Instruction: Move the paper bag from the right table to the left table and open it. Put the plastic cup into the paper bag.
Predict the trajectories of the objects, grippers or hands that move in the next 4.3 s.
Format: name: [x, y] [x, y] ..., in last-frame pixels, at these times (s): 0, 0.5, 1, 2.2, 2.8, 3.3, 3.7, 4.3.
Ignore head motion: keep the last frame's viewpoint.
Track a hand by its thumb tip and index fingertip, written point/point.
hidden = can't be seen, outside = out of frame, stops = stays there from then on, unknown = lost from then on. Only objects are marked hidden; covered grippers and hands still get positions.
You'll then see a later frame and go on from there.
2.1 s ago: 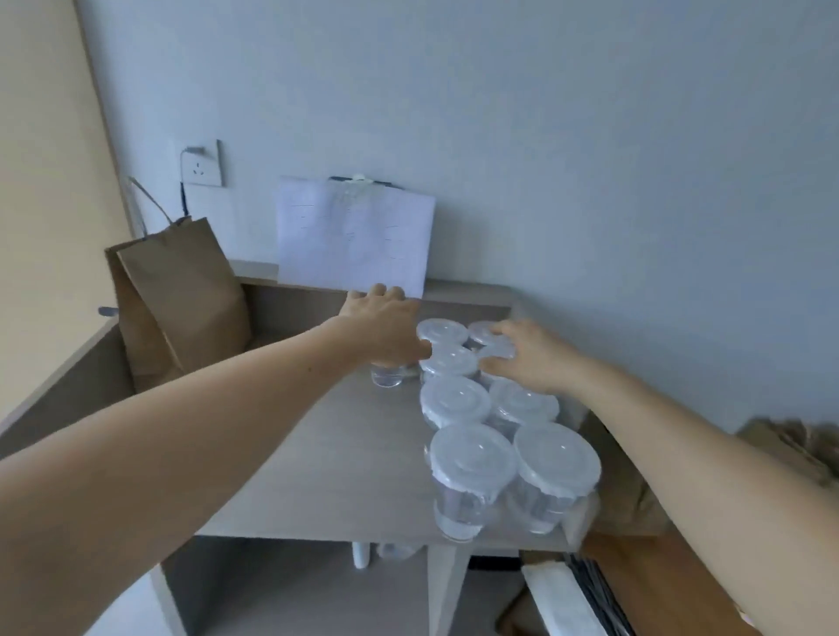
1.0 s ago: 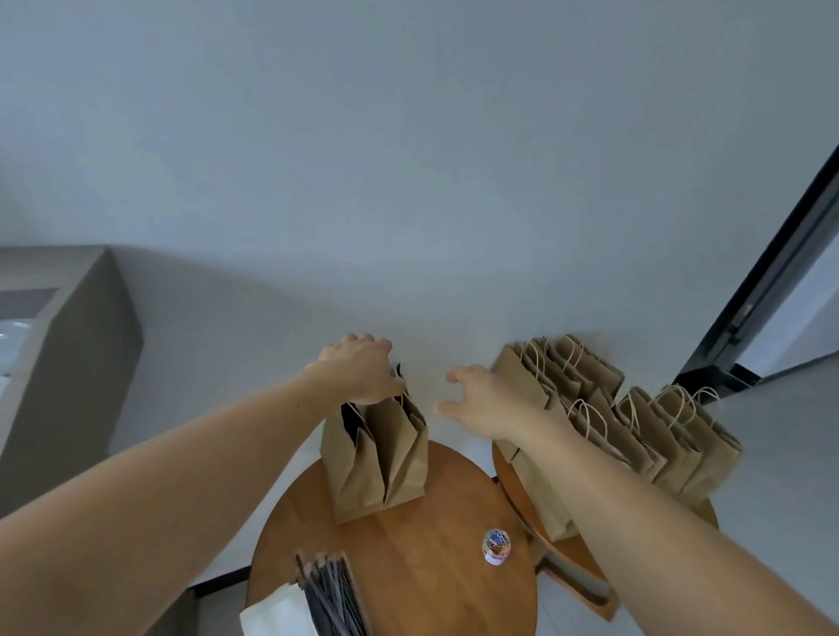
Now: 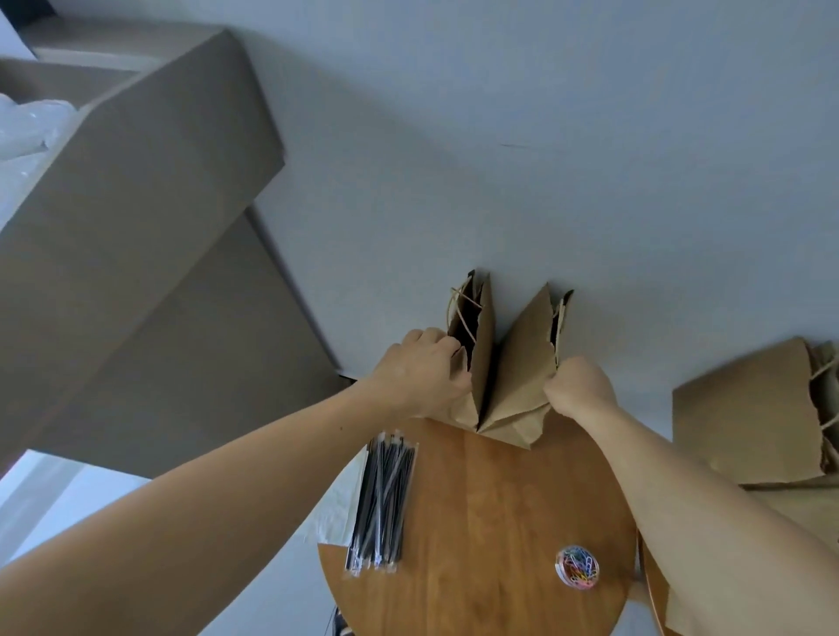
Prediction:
brown paper bag with handles: [527, 371] [493, 468] [466, 556] [493, 584] [476, 615] [476, 615] hidden hidden
left hand: [464, 371]/[451, 355] [462, 446]/[461, 412] [452, 570]/[452, 503] [408, 525]/[404, 528] [456, 604]/[450, 506] [346, 395]/[343, 336] [23, 271]/[30, 208] outside
right hand: [556, 385]/[562, 399] [540, 501]/[541, 517] [457, 575]/[505, 552] [571, 573]/[583, 600] [503, 604]/[535, 546] [483, 401]/[485, 356] [205, 262]/[231, 205] outside

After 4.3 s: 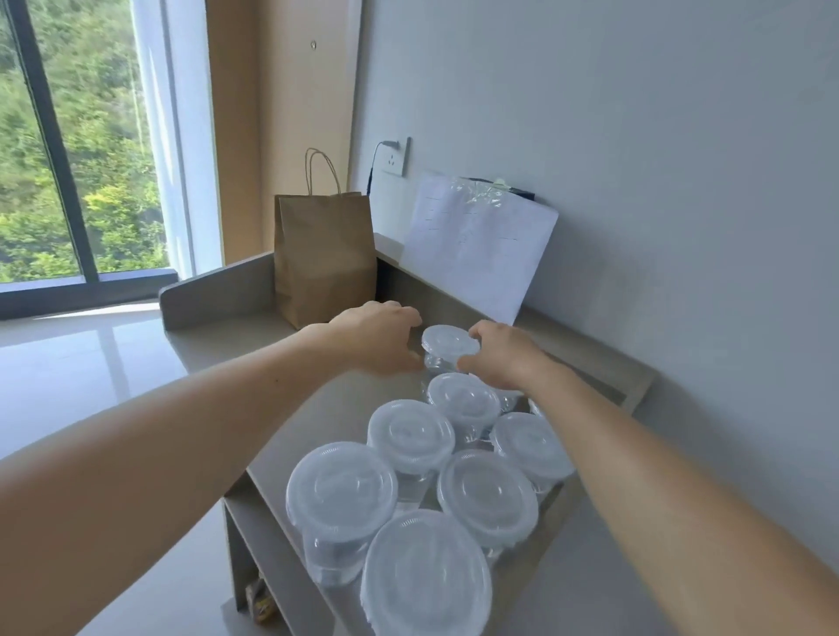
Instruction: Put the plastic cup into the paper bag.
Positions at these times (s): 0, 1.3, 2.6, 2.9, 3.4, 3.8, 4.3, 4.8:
clear plastic cup with lid: [447, 351] [590, 311] outside outside outside outside outside outside
left hand: [419, 354]/[419, 314] [517, 341]/[516, 305] outside outside outside outside outside outside
right hand: [457, 362]/[469, 340] [573, 305]/[601, 245] outside outside outside outside outside outside

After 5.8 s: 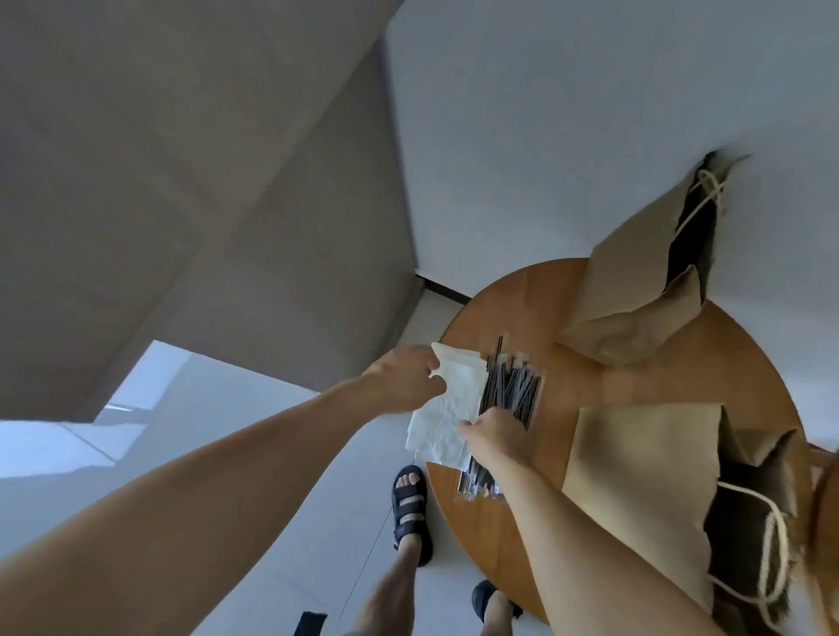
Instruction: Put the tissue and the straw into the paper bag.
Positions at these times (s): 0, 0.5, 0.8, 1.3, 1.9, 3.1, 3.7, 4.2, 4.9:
brown paper bag with handles: [682, 505] [682, 505] [682, 505] [682, 505] [682, 505] [682, 505] [682, 505] [662, 520] [699, 532]
white tissue: [448, 407] [449, 401] [452, 400] [459, 396] [448, 394] [763, 304] outside outside [685, 520]
wrapped black straw: hidden hidden hidden hidden [515, 411] [750, 333] outside outside [689, 507]
left hand: [440, 379]/[439, 365] [428, 396]/[428, 386] [425, 380]/[419, 376] [450, 385]/[450, 383] [438, 377]/[438, 374] [771, 273]/[737, 285] [696, 483]/[682, 427] [686, 524]/[660, 535] [660, 496]/[643, 529]
right hand: [462, 422]/[480, 442] [465, 424]/[473, 444] [457, 418]/[464, 416] [493, 416]/[495, 416] [512, 428]/[513, 446] [757, 335]/[736, 289] outside [825, 413]/outside [696, 527]/[688, 538]

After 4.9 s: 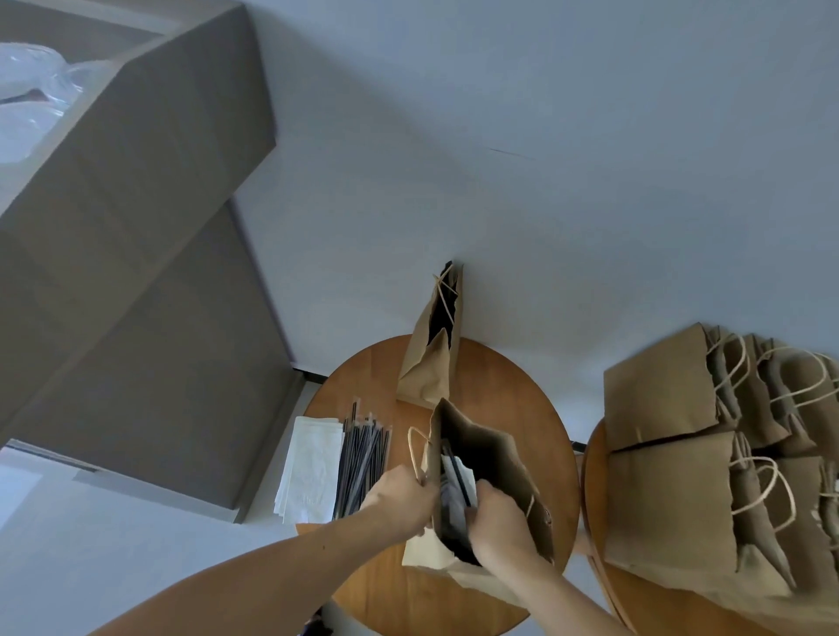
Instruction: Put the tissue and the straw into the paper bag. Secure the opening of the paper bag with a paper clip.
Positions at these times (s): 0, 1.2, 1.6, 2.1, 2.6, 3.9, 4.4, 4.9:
brown paper bag with handles: [477, 501] [454, 502] [458, 492] [461, 499] [476, 478] [490, 475] [473, 478] [471, 477]
wrapped black straw: [458, 479] [455, 499] hidden hidden hidden hidden hidden hidden
small paper clip: hidden hidden hidden hidden hidden hidden [494, 459] [483, 445]
left hand: [434, 473]/[431, 502] [449, 513]/[432, 485] [503, 552]/[466, 501] [457, 474]/[447, 494] [463, 453]/[458, 451] [466, 454]/[467, 473] [466, 451]/[458, 462] [462, 446]/[458, 451]
right hand: [471, 496]/[463, 502] [519, 422]/[520, 432] [493, 460]/[469, 475] [503, 469]/[510, 432] [510, 449]/[513, 448] [549, 504]/[549, 504] [494, 470]/[495, 462] [485, 445]/[481, 437]

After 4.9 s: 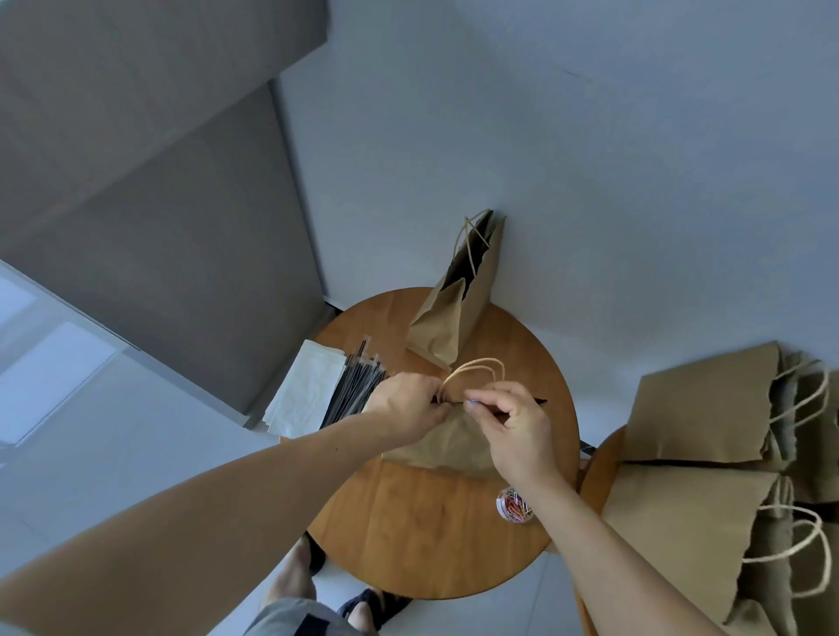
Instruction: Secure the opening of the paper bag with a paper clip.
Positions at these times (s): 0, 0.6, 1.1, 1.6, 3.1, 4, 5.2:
right hand: [469, 404]/[464, 393] [480, 402]/[476, 385] [475, 398]/[474, 394] [464, 389]/[460, 374] [466, 383]/[462, 377] [468, 383]/[462, 382] [467, 401]/[470, 395]

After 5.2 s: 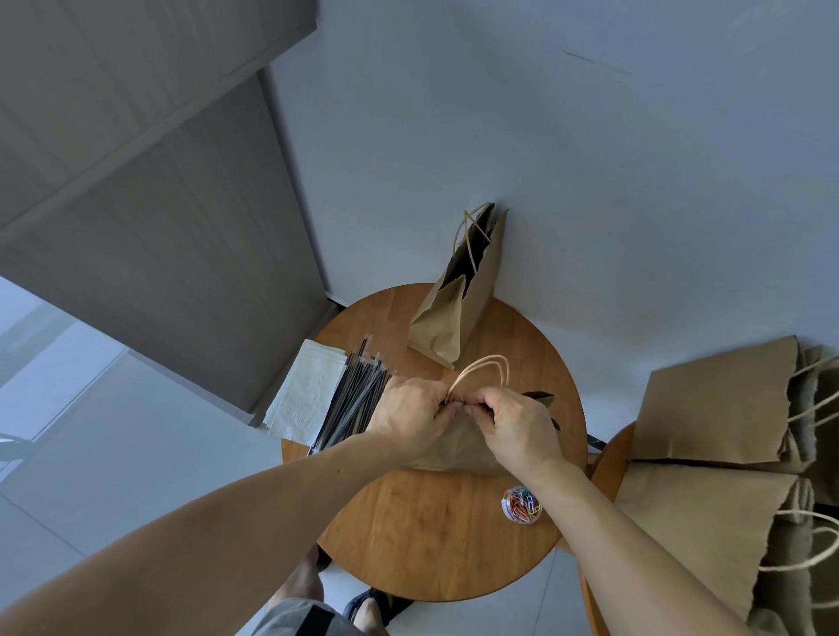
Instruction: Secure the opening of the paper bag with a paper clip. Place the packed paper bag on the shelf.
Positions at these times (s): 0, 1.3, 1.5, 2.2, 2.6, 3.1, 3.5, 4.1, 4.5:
brown paper bag with handles: [463, 438] [463, 438] [463, 438] [461, 439] [462, 438] [462, 437] [466, 438] [472, 438] [469, 417]
small paper clip: [464, 403] [463, 403] [465, 403] [465, 400] [460, 393] [458, 394] [467, 397] [480, 407] [480, 407]
left hand: [454, 398]/[447, 407] [460, 400]/[453, 401] [460, 398]/[453, 401] [460, 396]/[456, 396] [455, 397]/[459, 396] [452, 396]/[449, 402] [455, 398]/[446, 406] [404, 430]/[416, 411] [398, 386]/[388, 398]
right hand: [468, 404]/[471, 398] [471, 408]/[470, 403] [473, 407]/[471, 400] [479, 401]/[475, 400] [469, 389]/[465, 386] [467, 395]/[462, 389] [466, 399]/[470, 396] [527, 450]/[529, 404] [540, 393]/[539, 391]

